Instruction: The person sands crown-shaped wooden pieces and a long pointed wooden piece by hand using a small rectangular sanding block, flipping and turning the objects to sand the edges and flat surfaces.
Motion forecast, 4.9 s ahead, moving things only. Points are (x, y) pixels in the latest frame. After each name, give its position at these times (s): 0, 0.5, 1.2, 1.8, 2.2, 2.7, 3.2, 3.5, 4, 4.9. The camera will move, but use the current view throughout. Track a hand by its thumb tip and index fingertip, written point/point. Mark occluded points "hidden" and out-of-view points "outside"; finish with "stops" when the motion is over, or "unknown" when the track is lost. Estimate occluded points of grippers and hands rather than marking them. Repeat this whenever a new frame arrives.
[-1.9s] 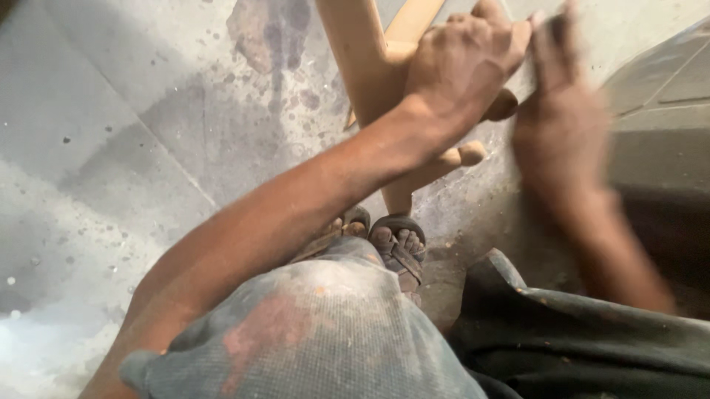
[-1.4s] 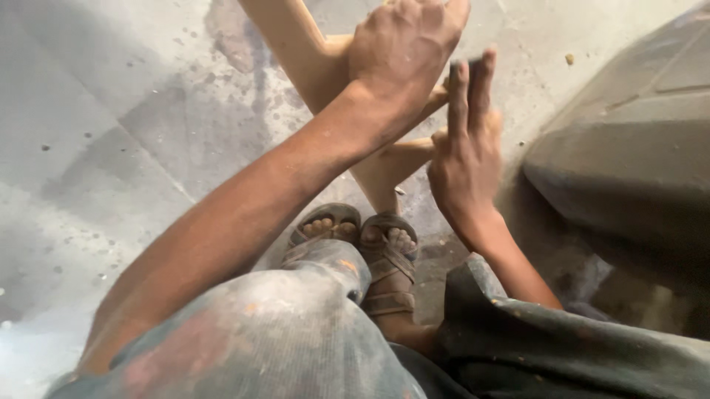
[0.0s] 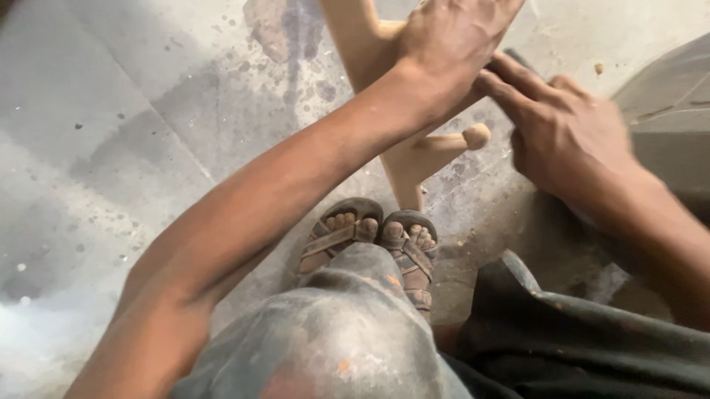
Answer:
crown-shaped wooden piece: (380, 69) (379, 104) (384, 101) (381, 97) (382, 94) (389, 103) (378, 91) (387, 97) (396, 92) (393, 92)
dark rectangular sanding block: (514, 63) (484, 70) (429, 96) (418, 95) (413, 89) (432, 74) (435, 84) (436, 90) (439, 101) (493, 91)
left hand: (477, 31)/outside outside outside/(384, 17) outside/(379, 17) outside/(354, 20) outside/(353, 30) outside/(360, 25) outside/(360, 20) outside/(377, 18) outside
right hand: (523, 116)/(481, 70) (481, 121)/(448, 75) (459, 118)/(435, 84) (435, 139)/(421, 84) (415, 148)/(417, 85) (450, 120)/(438, 66) (400, 139)/(424, 68) (425, 106)/(430, 48) (441, 109)/(438, 97) (485, 122)/(482, 66)

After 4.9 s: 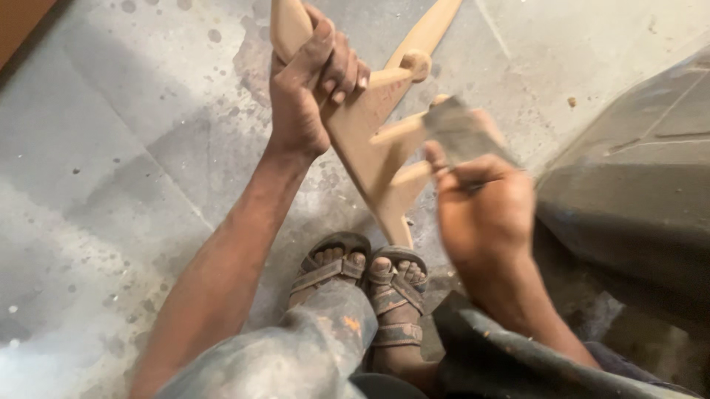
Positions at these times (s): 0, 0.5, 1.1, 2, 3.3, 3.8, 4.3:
crown-shaped wooden piece: (369, 142) (368, 139) (368, 134) (357, 123) (375, 147) (380, 154) (390, 160)
dark rectangular sanding block: (466, 135) (420, 121) (419, 94) (363, 148) (475, 67) (478, 78) (496, 102)
left hand: (325, 26)/(325, 45) (335, 24)/(334, 42) (350, 16)/(354, 48) (321, 17)/(336, 62) (320, 42)/(335, 71) (348, 34)/(353, 64) (400, 53)/(402, 75)
right hand: (458, 166)/(455, 111) (405, 124)/(393, 108) (380, 108)/(368, 101) (353, 150)/(395, 96) (457, 107)/(446, 99) (497, 97)/(455, 30) (528, 134)/(480, 60)

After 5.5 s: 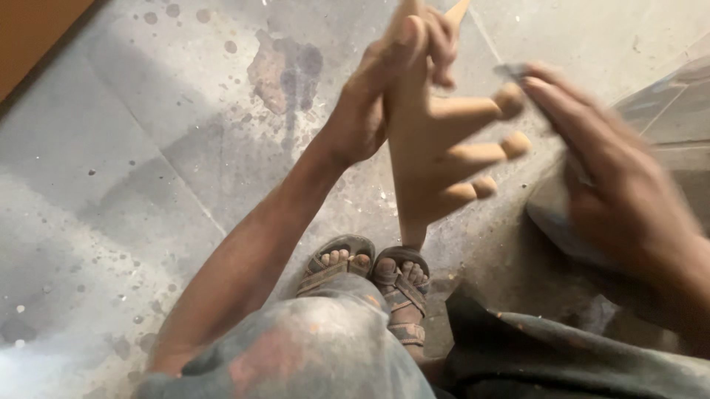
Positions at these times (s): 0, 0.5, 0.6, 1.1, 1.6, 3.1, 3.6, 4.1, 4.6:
crown-shaped wooden piece: (427, 150) (405, 145) (407, 149) (400, 137) (379, 135) (358, 239) (350, 262) (357, 272) (352, 268)
dark rectangular sanding block: (521, 80) (425, 127) (426, 116) (431, 94) (375, 152) (448, 122) (393, 185) (407, 174) (424, 151)
left hand: (403, 38)/(423, 60) (416, 37)/(426, 48) (421, 41)/(427, 51) (397, 33)/(403, 45) (362, 34)/(379, 50) (397, 185)/(407, 175) (390, 212)/(391, 203) (393, 220)/(393, 210) (391, 217)/(395, 208)
right hand: (562, 154)/(511, 105) (445, 133)/(425, 70) (440, 118)/(425, 62) (413, 138)/(419, 77) (395, 168)/(393, 112) (440, 167)/(432, 133) (422, 201)/(395, 180) (430, 209)/(402, 188) (435, 197)/(414, 176)

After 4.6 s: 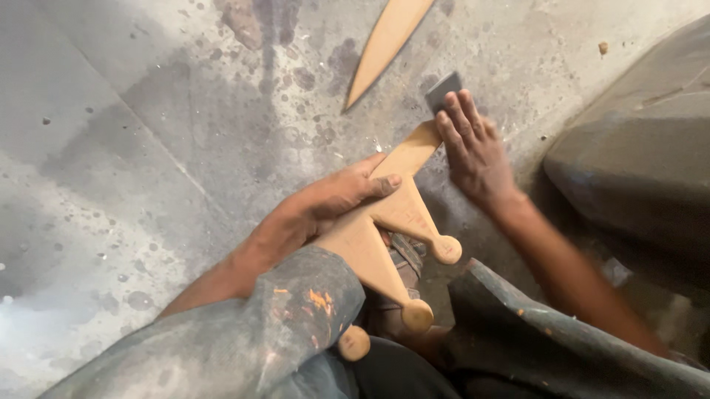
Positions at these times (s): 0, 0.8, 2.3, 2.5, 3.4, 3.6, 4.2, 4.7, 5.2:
crown-shaped wooden piece: (357, 236) (370, 247) (405, 151) (407, 164) (325, 40) (341, 83) (375, 126) (387, 125) (391, 137)
dark rectangular sanding block: (446, 98) (489, 49) (533, 90) (501, 98) (434, 117) (435, 104) (419, 126) (345, 155) (466, 131)
left hand: (404, 181)/(409, 167) (421, 194)/(427, 172) (407, 158)/(395, 137) (431, 153)/(426, 120) (298, 13)/(294, 9) (363, 97)/(328, 44) (369, 126)/(353, 114) (365, 140)/(345, 125) (378, 158)/(359, 135)
right hand: (456, 152)/(432, 128) (492, 97)/(497, 51) (504, 133)/(539, 59) (485, 135)/(536, 60) (429, 147)/(452, 91) (410, 142)/(435, 93) (417, 163)/(421, 126) (383, 242)/(358, 186) (449, 151)/(470, 110)

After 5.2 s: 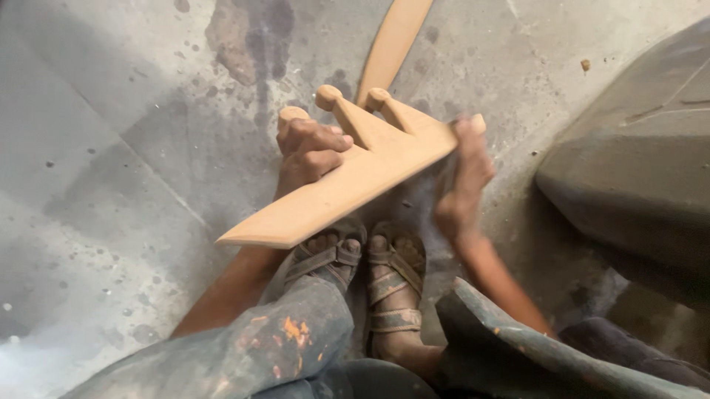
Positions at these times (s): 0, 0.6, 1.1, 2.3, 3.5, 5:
crown-shaped wooden piece: (377, 161) (373, 159) (336, 117) (356, 149) (368, 183) (380, 168)
dark rectangular sanding block: (454, 150) (480, 95) (435, 110) (468, 124) (447, 144) (397, 44)
left hand: (366, 181)/(345, 161) (375, 186)/(352, 166) (339, 140)/(303, 137) (350, 170)/(329, 156) (331, 205)/(335, 204) (368, 200)/(358, 174)
right hand: (439, 169)/(457, 129) (453, 132)/(478, 96) (439, 141)/(447, 98) (467, 135)/(473, 91) (443, 176)/(448, 128) (365, 116)/(396, 56)

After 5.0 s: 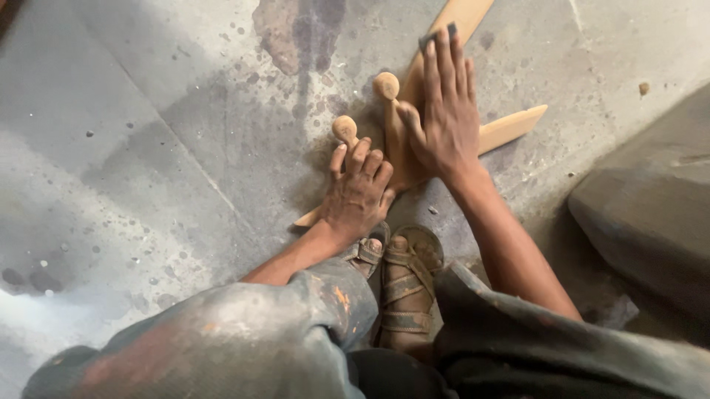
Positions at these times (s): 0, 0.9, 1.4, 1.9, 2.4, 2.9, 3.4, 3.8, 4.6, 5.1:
crown-shaped wooden piece: (407, 164) (408, 159) (404, 158) (405, 150) (407, 154) (405, 167) (402, 167) (410, 156) (417, 155) (417, 153)
dark rectangular sanding block: (438, 44) (477, 125) (445, 141) (389, 164) (389, 166) (375, 83) (370, 65) (365, 178) (372, 128) (380, 121)
left hand: (392, 194)/(386, 168) (343, 203)/(369, 184) (353, 203)/(352, 170) (354, 207)/(346, 165) (354, 208)/(349, 167) (346, 205)/(356, 173) (342, 205)/(353, 166) (355, 206)/(339, 168) (334, 205)/(336, 195) (339, 204)/(336, 194)
right hand: (400, 112)/(436, 56) (425, 175)/(457, 125) (424, 196)/(441, 138) (365, 217)/(380, 156) (370, 210)/(384, 154) (393, 124)/(378, 81) (390, 127)/(358, 78) (392, 214)/(364, 179) (316, 171)/(317, 120) (323, 150)/(321, 111)

